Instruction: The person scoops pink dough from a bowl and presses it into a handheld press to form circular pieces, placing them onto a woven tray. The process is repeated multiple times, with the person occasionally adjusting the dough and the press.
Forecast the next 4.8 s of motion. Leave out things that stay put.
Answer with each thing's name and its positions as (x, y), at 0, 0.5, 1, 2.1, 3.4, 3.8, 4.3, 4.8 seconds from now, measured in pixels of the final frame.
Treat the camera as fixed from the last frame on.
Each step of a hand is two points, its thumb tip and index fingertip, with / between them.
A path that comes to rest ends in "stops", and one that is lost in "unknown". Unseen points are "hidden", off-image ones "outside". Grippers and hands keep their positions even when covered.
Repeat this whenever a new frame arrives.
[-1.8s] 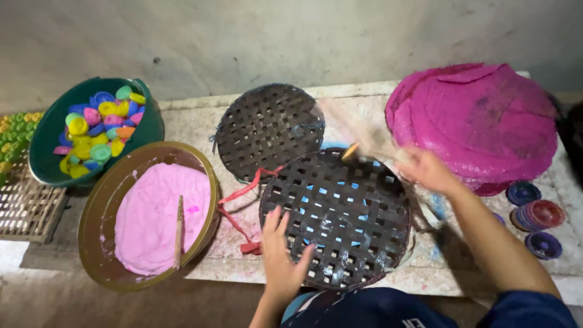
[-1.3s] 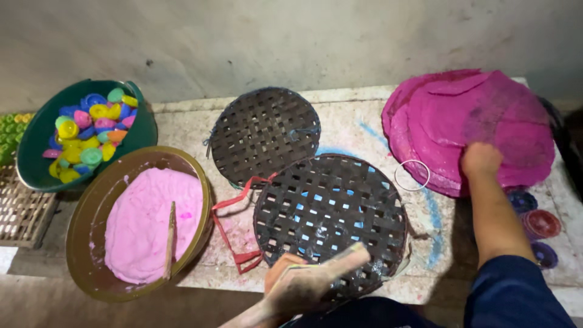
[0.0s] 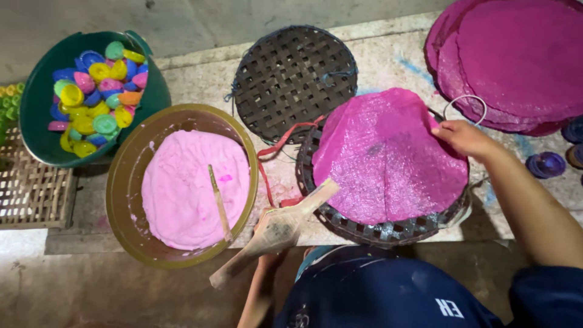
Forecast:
wooden dough press: (278, 230) (297, 240) (297, 238) (269, 300) (83, 241) (64, 237) (115, 215) (108, 211)
round magenta mesh sheet: (390, 157) (368, 138) stops
white plastic ring: (465, 112) (485, 91) (344, 169) stops
wooden-handled knife: (220, 202) (220, 202) (220, 202) (220, 202) (155, 197) (202, 214) (170, 171) (120, 193)
left hand: (290, 227)/(294, 203) (305, 243)/(305, 218) (318, 242)/(315, 214) (227, 317)/(240, 279) (102, 236)/(84, 235) (84, 232)/(62, 230) (128, 214)/(102, 202) (122, 211)/(102, 200)
right hand: (434, 129)/(437, 140) (498, 90)/(500, 93) (347, 160)/(339, 145) (323, 289)/(312, 279) (152, 200)/(151, 200) (194, 216)/(188, 215) (170, 167)/(166, 163) (130, 183)/(123, 182)

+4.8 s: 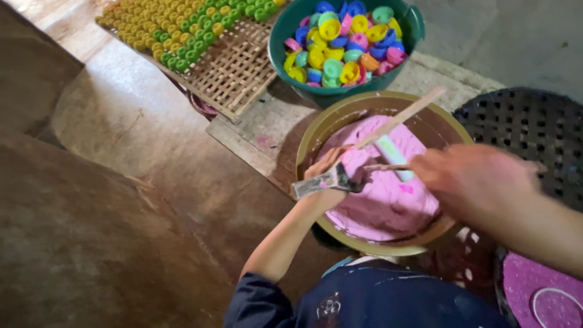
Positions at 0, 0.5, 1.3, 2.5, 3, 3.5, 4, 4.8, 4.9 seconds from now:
wooden dough press: (351, 164) (351, 166) (360, 162) (337, 137) (344, 126) (477, 212) outside outside outside
wooden-handled knife: (392, 168) (390, 175) (379, 176) (378, 183) (381, 179) (351, 170) stops
left hand: (361, 175)/(356, 152) (352, 169)/(341, 144) (381, 178)/(367, 147) (348, 145)/(342, 128) (344, 144)/(327, 113) (426, 246)/(446, 234) outside/(559, 313) outside outside
right hand: (442, 183)/(429, 174) (454, 184)/(444, 177) (412, 187)/(411, 181) (384, 193)/(377, 165) (390, 194)/(385, 171) (566, 213)/(546, 146) outside outside outside

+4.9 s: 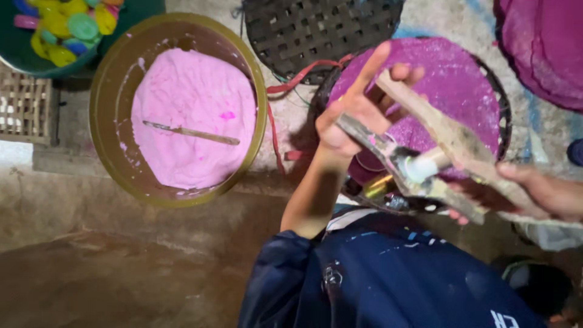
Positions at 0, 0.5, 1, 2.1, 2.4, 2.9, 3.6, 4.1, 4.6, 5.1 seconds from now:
wooden dough press: (433, 155) (399, 125) (407, 126) (395, 117) (440, 126) (557, 150) (549, 144) (415, 150) (379, 114) (389, 102)
white plastic ring: (372, 153) (372, 153) (372, 153) (372, 153) (372, 153) (388, 131) (387, 131) (379, 131) (372, 131) (372, 131)
left hand: (337, 111)/(387, 54) (315, 77)/(325, 72) (324, 80)/(339, 74) (321, 62)/(334, 66) (339, 95)/(352, 69) (387, 160)/(372, 96) (380, 154)/(378, 151) (326, 83)/(384, 64) (296, 70)/(314, 81) (313, 55)/(326, 68)
right hand: (495, 163)/(453, 172) (439, 137)/(441, 173) (437, 138)/(451, 167) (427, 137)/(426, 148) (479, 170)/(446, 165) outside/(520, 175) outside/(513, 174) (456, 156)/(434, 183) (406, 121)/(414, 144) (416, 113)/(427, 111)

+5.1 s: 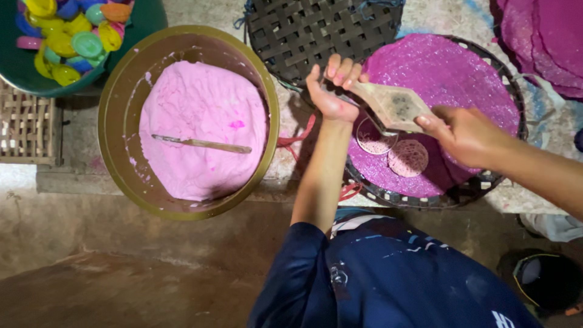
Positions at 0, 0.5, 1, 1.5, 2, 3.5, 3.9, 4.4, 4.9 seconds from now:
wooden dough press: (394, 108) (400, 115) (387, 112) (536, 113) (559, 124) (129, 197) (128, 193) (91, 208) (159, 171)
white plastic ring: (376, 135) (376, 135) (376, 135) (387, 142) (414, 103) (381, 85) stops
wooden-handled knife: (202, 144) (202, 144) (202, 144) (202, 144) (202, 144) (210, 142) (203, 111) (231, 162) (225, 119)
left hand: (316, 65)/(330, 77) (325, 76)/(340, 86) (305, 62)/(330, 74) (385, 168)/(387, 108) (461, 159)/(479, 64) (160, 198)/(164, 200) (156, 196)/(157, 197) (115, 204)/(84, 202) (171, 169)/(140, 153)
right hand: (421, 118)/(430, 115) (428, 123)/(437, 133) (421, 120)/(420, 121) (580, 181)/(502, 160) (560, 192)/(529, 183) (212, 172)/(209, 158) (201, 130)/(189, 123) (206, 191)/(208, 184) (218, 165)/(194, 137)

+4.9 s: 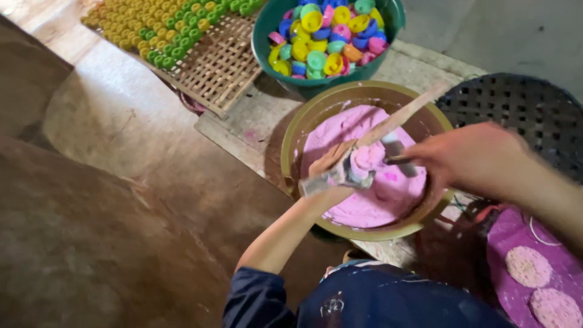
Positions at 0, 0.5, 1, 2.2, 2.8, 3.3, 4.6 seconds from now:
wooden dough press: (357, 162) (356, 163) (348, 155) (326, 124) (511, 224) outside outside
wooden-handled knife: (397, 160) (381, 171) (390, 165) (372, 175) (364, 170) stops
round woven tray with red handle: (528, 269) (528, 269) (528, 269) (528, 269) (528, 269) (528, 269) (566, 299)
left hand: (366, 168)/(358, 143) (368, 177)/(359, 145) (354, 166)/(340, 137) (332, 146)/(303, 109) (453, 261)/(477, 243) outside (490, 250)/(506, 214)
right hand: (425, 191)/(407, 160) (426, 189)/(412, 171) (451, 184)/(435, 171) (386, 191)/(377, 169) outside outside outside

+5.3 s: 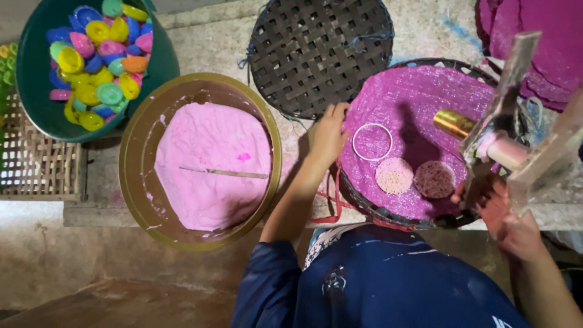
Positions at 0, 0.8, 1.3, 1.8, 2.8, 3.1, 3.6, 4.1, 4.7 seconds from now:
wooden dough press: (506, 148) (408, 153) (390, 145) (389, 125) (359, 115) (370, 123) (366, 112) (445, 119) (516, 138)
white plastic ring: (372, 142) (372, 142) (372, 142) (372, 142) (372, 142) (372, 142) (372, 142) (362, 145) (382, 104)
left hand: (348, 129)/(347, 107) (329, 114)/(358, 97) (269, 109)/(310, 65) (308, 96)/(314, 78) (292, 74)/(299, 75) (305, 86)/(313, 82) (299, 69)/(311, 71) (362, 171)/(359, 117) (353, 102)/(355, 82)
right hand: (508, 212)/(474, 174) (450, 180)/(418, 185) (452, 148)/(440, 175) (434, 135)/(433, 166) (385, 130)/(398, 152) (395, 130)/(413, 158) (398, 126)/(402, 137) (483, 164)/(443, 140) (551, 202)/(505, 165)

